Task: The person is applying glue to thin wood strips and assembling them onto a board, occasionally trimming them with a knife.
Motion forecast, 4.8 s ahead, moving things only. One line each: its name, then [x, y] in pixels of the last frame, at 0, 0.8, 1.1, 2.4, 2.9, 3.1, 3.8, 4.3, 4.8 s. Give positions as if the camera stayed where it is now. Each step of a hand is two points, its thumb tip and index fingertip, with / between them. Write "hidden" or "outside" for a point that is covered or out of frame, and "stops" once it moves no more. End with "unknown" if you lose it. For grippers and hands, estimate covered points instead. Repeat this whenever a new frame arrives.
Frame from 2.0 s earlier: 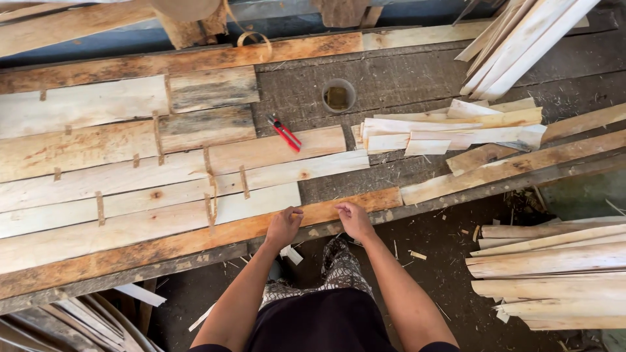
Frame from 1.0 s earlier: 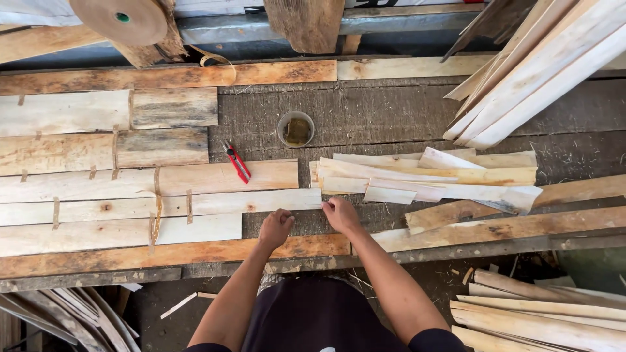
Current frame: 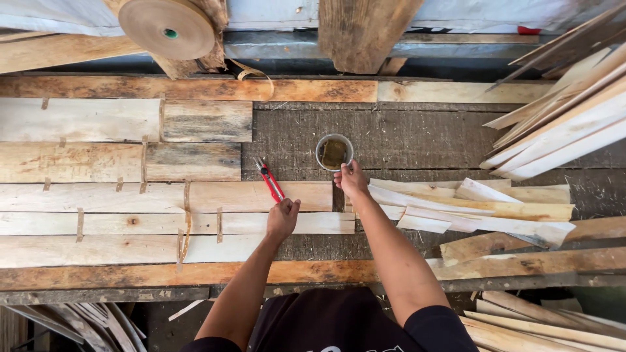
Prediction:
clear plastic cup with sponge: [335, 153] [258, 217] [243, 218] stops
pale rectangular veneer strip: hidden hidden hidden hidden hidden hidden [410, 205] [411, 199] [393, 204]
whitish veneer strip: [426, 200] [426, 200] [426, 200] [416, 206] [397, 202] [397, 215] [395, 221] [410, 226] [410, 226]
long yellowish veneer strip: [509, 209] [509, 209] [509, 209] [509, 209] [509, 209] [509, 209] [505, 215] [497, 220] [497, 220]
left hand: [298, 200]/[291, 213] [255, 218]/[238, 207] [286, 223]/[278, 206] [360, 204]/[361, 205] [337, 204]/[338, 203] [336, 216]/[337, 214] [337, 219]/[335, 210] [351, 195]/[349, 205] [336, 200]/[339, 207]
right hand: [342, 164]/[348, 158] [278, 218]/[275, 209] [300, 223]/[295, 215] [400, 200]/[398, 193] [386, 220]/[392, 191] [390, 222]/[391, 207] [414, 204]/[413, 199] [388, 203]/[391, 204] [380, 222]/[386, 190]

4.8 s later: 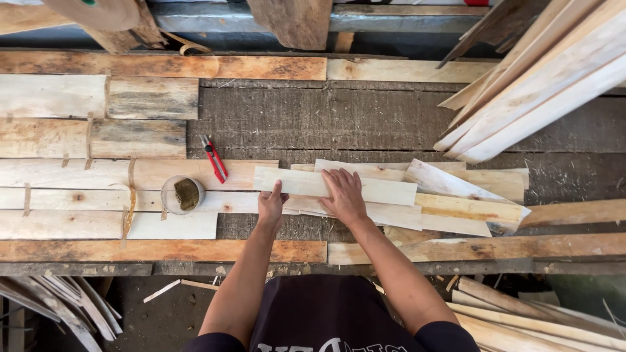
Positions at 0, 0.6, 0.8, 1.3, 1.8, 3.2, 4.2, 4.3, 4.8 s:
pale rectangular veneer strip: [335, 186] [308, 175] [288, 171] [285, 156] [304, 152] [279, 126] [267, 84] stops
left hand: [279, 180]/[283, 188] [261, 176]/[268, 181] [249, 173]/[254, 177] [239, 172]/[248, 173] [233, 170]/[243, 170] [267, 153]/[267, 126] [252, 108]/[252, 89] stops
right hand: [317, 202]/[324, 170] [296, 191]/[298, 160] [279, 183]/[288, 162] [292, 164]/[290, 164] [314, 158]/[309, 158] [288, 146]/[285, 151] [279, 110]/[280, 86] stops

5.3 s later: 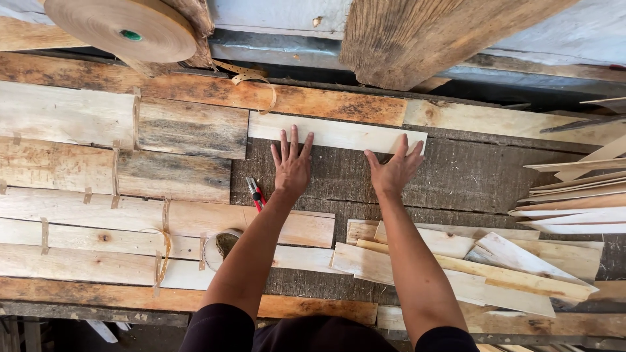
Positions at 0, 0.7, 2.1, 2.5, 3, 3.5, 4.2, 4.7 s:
red utility knife: [256, 196] [256, 196] hidden [320, 151] [321, 149] [335, 145] [353, 143] [358, 141]
left hand: [308, 156]/[311, 132] [308, 156]/[311, 131] [282, 161]/[286, 148] [287, 157]/[279, 136] [292, 158]/[286, 136] stops
right hand: [365, 154]/[407, 136] [367, 152]/[403, 136] [274, 199]/[275, 183] [327, 175]/[324, 146] [327, 170]/[324, 144] [337, 166]/[342, 140] [351, 162]/[358, 139] [357, 167]/[365, 140]

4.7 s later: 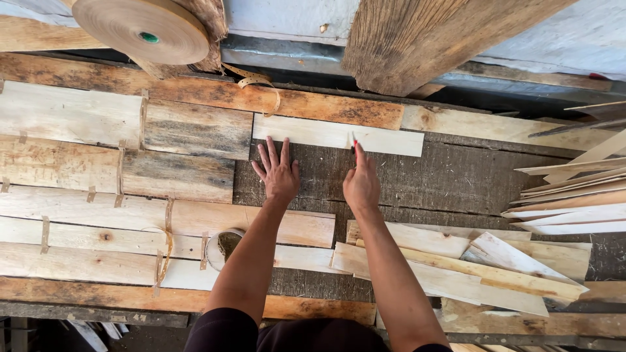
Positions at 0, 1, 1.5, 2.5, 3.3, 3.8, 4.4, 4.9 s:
left hand: [295, 161]/[286, 138] [294, 160]/[285, 138] [295, 161]/[284, 136] [314, 136]/[314, 110] stops

